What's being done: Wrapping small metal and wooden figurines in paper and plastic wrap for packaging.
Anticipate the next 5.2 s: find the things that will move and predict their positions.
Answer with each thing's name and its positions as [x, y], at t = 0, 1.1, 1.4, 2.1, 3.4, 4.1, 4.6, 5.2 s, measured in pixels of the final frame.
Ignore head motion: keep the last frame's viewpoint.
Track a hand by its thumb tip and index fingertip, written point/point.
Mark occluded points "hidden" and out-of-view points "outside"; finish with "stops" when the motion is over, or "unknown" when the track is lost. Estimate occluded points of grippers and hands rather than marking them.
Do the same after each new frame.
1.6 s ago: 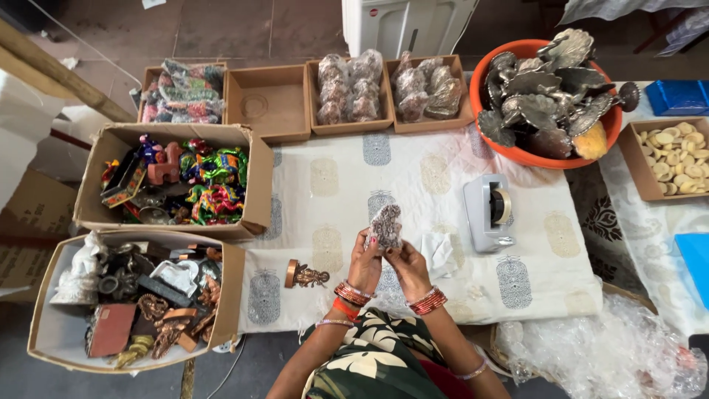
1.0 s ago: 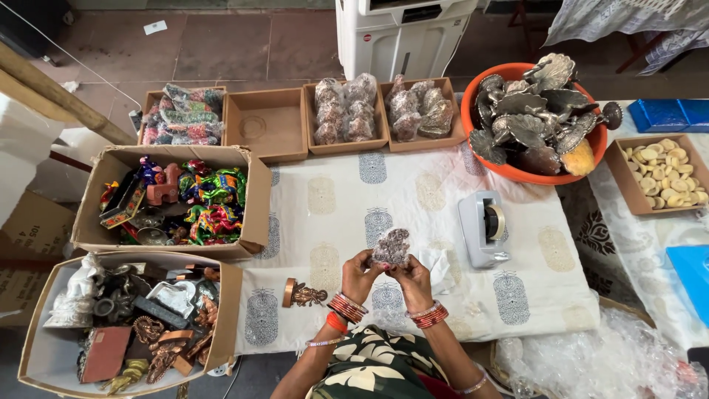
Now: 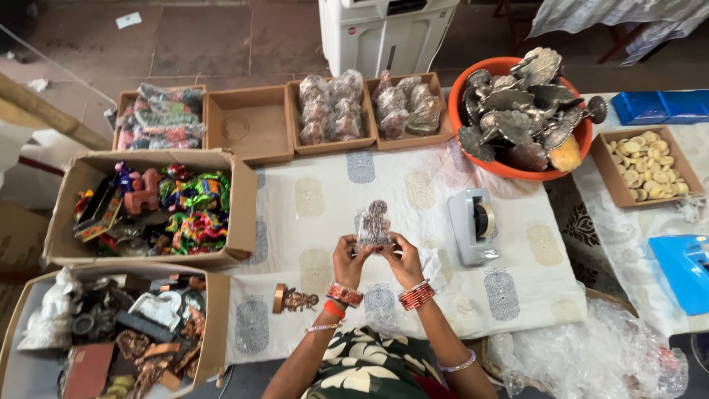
bubble-wrapped figurine: [373, 225] [420, 105] [420, 109] [422, 115] [422, 95] [422, 92] [426, 108] [426, 108]
left hand: [370, 246]/[358, 238] [362, 227]/[349, 212] [362, 227]/[350, 212] [362, 229]/[350, 213] [363, 226]/[351, 212] [363, 228]/[350, 212] [355, 233]/[352, 213] [313, 281]/[312, 264]
right hand: [382, 247]/[386, 234] [427, 117]/[432, 107] [429, 121]/[433, 108] [420, 127]/[431, 126] [417, 103]/[421, 85] [412, 109]/[426, 92] [361, 220]/[365, 193] [367, 310]/[355, 291]

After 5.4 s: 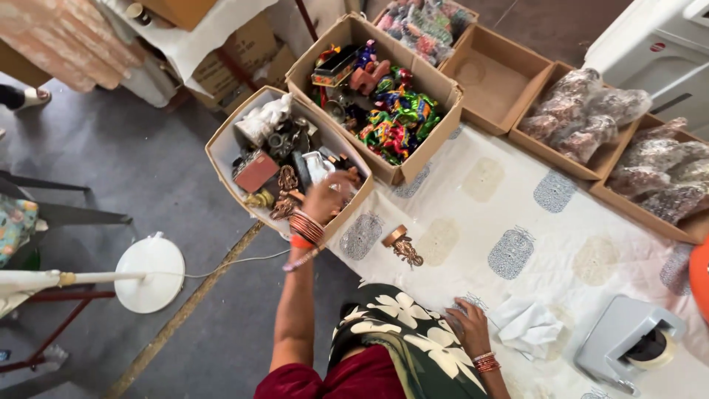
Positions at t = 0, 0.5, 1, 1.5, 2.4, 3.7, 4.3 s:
copper seated deity figurine: [286, 205] [283, 196] [281, 186] [370, 216] [423, 249] [490, 282] [501, 292]
white wiping cloth: [528, 327] [528, 327] [528, 327] [528, 327] [542, 335] [541, 323] [532, 261]
left hand: [343, 192]/[347, 181] [289, 198]/[276, 190] [283, 186]/[273, 178] [364, 196]/[372, 199] [421, 244]/[427, 240] [481, 263]/[502, 276] [508, 267]/[528, 281]
right hand: [446, 319]/[448, 308] [445, 322]/[446, 306] [449, 319]/[450, 306] [532, 340]/[570, 347] [535, 347]/[555, 344] [544, 328]/[563, 329] [545, 284]/[562, 262]

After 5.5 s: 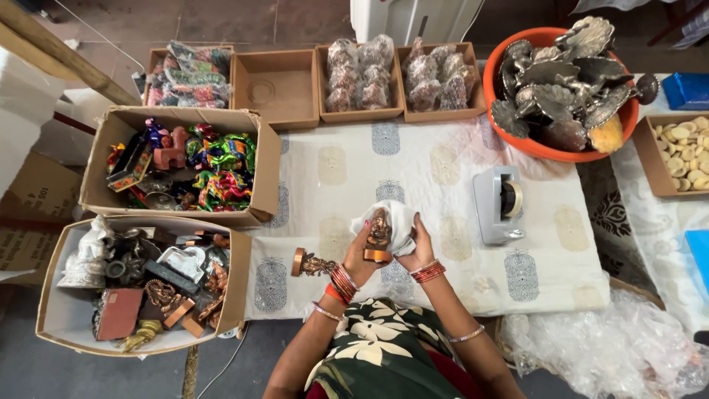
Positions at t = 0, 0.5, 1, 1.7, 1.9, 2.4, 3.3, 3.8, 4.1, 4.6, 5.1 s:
copper seated deity figurine: [379, 235] [356, 248] [347, 248] [348, 245] [348, 247] [362, 254] [374, 227] [373, 224] [376, 231] [376, 229] [382, 232]
white wiping cloth: [393, 225] [405, 247] [416, 248] [411, 243] [412, 244] [413, 238] [382, 226] [381, 234] [388, 228] [388, 228] [388, 243]
left hand: [366, 224]/[385, 224] [360, 256]/[359, 249] [342, 250]/[336, 246] [342, 252]/[337, 240] [342, 252]/[337, 240] [359, 254]/[368, 249] [352, 224]/[381, 217] [351, 224]/[378, 217] [348, 227]/[377, 220] [351, 225]/[379, 218] [354, 225]/[390, 222]
right hand: [414, 212]/[392, 211] [421, 248]/[420, 242] [437, 243]/[449, 236] [420, 248]/[440, 242] [428, 247]/[434, 246] [420, 228]/[424, 218] [382, 255]/[380, 235] [382, 254]/[378, 241] [395, 244]/[390, 236] [393, 245]/[388, 235] [385, 264]/[385, 247]

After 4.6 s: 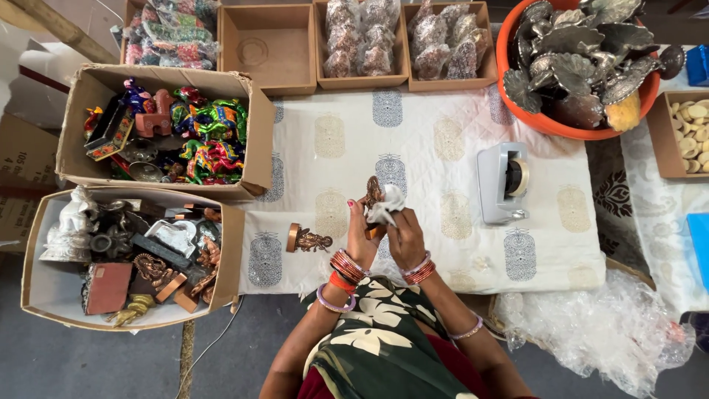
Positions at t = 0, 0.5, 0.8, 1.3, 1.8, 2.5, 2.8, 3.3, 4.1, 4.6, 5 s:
copper seated deity figurine: [374, 206] [381, 209] [389, 221] [387, 223] [379, 226] [384, 215] [380, 225] [378, 226] [377, 222] stops
white wiping cloth: [387, 205] [387, 221] [401, 187] [400, 191] [391, 202] [390, 216] [394, 209] [387, 206] [382, 203] [378, 201] [375, 206]
left hand: [349, 202]/[377, 194] [351, 202]/[389, 198] [376, 207]/[404, 214] [374, 208]/[397, 221] [358, 204]/[385, 213] [354, 195]/[385, 212] [360, 198]/[391, 217] [357, 195]/[383, 215] [367, 205]/[385, 217] [364, 203]/[381, 220] [357, 202]/[377, 221]
right hand: [392, 222]/[387, 212] [384, 243]/[383, 225] [402, 207]/[404, 185] [400, 217]/[393, 206] [390, 229]/[384, 212] [395, 248]/[385, 229] [388, 241]/[379, 221] [385, 241]/[375, 222] [391, 231]/[385, 206] [386, 230]/[378, 209] [386, 235]/[380, 210]

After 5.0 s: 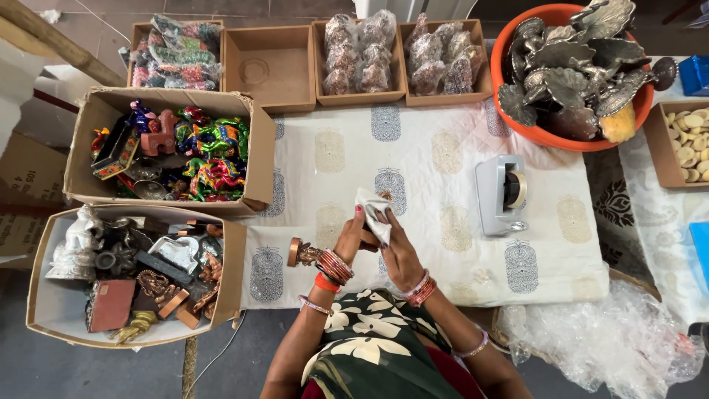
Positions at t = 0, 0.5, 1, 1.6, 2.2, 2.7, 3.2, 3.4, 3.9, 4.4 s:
copper seated deity figurine: [376, 224] [371, 222] [364, 218] [370, 222] [369, 219] [379, 221] [372, 220] [366, 209] stops
white wiping cloth: [374, 214] [372, 214] [368, 221] [369, 222] [410, 209] [390, 230] [384, 201] [371, 220] [370, 218] [368, 205]
left hand: [357, 210]/[377, 228] [354, 210]/[376, 228] [332, 203]/[365, 213] [336, 207]/[371, 215] [360, 219]/[370, 218] [370, 220]/[366, 203] [355, 214]/[376, 204] [352, 209]/[365, 198] [351, 210]/[373, 207] [355, 209]/[376, 208]
right hand: [385, 242]/[379, 218] [385, 244]/[376, 224] [388, 252]/[373, 235] [385, 255]/[372, 235] [431, 204]/[420, 200] [399, 237]/[380, 233] [381, 231]/[377, 211] [375, 253]/[370, 226] [373, 240]/[365, 214] [377, 233]/[374, 213]

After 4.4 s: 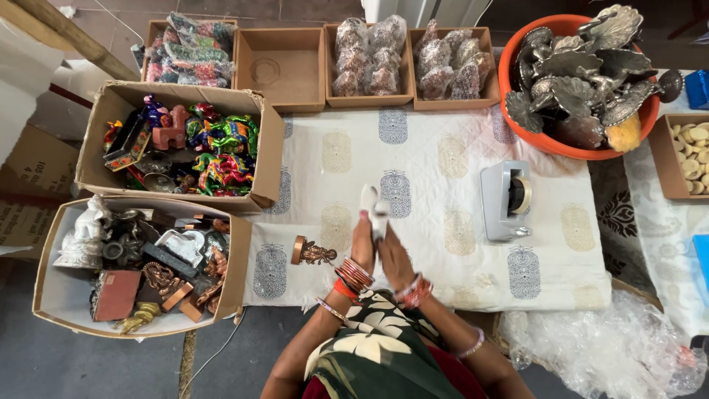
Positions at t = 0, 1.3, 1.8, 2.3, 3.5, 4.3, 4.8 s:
copper seated deity figurine: [371, 219] [371, 202] [373, 204] [376, 205] [382, 229] [387, 212] [385, 215]
white wiping cloth: [374, 209] [378, 227] [385, 223] [389, 224] [390, 208] [389, 224] [391, 213]
left hand: [361, 213]/[381, 213] [351, 202]/[360, 183] [367, 209]/[367, 189] [370, 209]/[372, 188] [368, 220]/[390, 215] [362, 207]/[383, 194] [365, 212]/[386, 205]
right hand: [382, 238]/[380, 218] [382, 251]/[374, 231] [391, 238]/[385, 228] [396, 233]/[393, 222] [391, 229]/[393, 204] [391, 240]/[388, 210] [395, 231]/[388, 212]

